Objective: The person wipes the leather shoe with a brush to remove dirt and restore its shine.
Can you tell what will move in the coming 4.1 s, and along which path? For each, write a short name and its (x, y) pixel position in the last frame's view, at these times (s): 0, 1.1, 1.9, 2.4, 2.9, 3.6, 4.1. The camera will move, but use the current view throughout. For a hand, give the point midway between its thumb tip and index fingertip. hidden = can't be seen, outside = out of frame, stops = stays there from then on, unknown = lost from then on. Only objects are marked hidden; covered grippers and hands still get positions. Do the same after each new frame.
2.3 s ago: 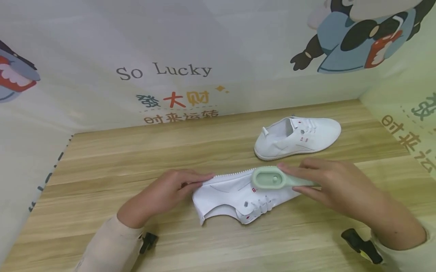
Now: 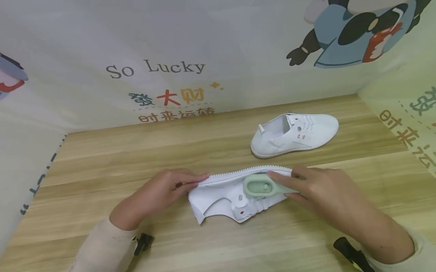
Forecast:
pale green shoe brush: (271, 185) (237, 193) (284, 182) (255, 186) (227, 196) (262, 188) (291, 179)
right hand: (268, 181) (235, 189) (279, 180) (252, 183) (225, 191) (260, 184) (285, 178)

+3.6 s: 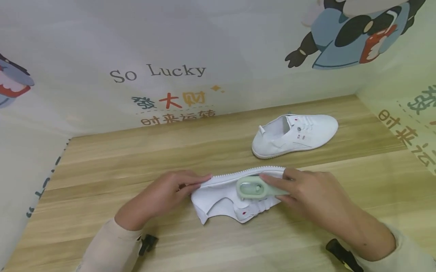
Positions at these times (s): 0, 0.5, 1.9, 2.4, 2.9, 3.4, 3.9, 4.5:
white leather shoe: (245, 193) (246, 192) (246, 194) (246, 191) (247, 190) (246, 189) (248, 179) (222, 177)
pale green shoe brush: (263, 187) (291, 178) (256, 189) (295, 178) (312, 160) (326, 157) (320, 175) (312, 187)
left hand: (202, 179) (202, 178) (201, 180) (203, 178) (202, 174) (199, 178) (206, 181) (187, 184)
right hand: (261, 184) (285, 177) (253, 186) (290, 176) (306, 158) (320, 163) (312, 175) (310, 185)

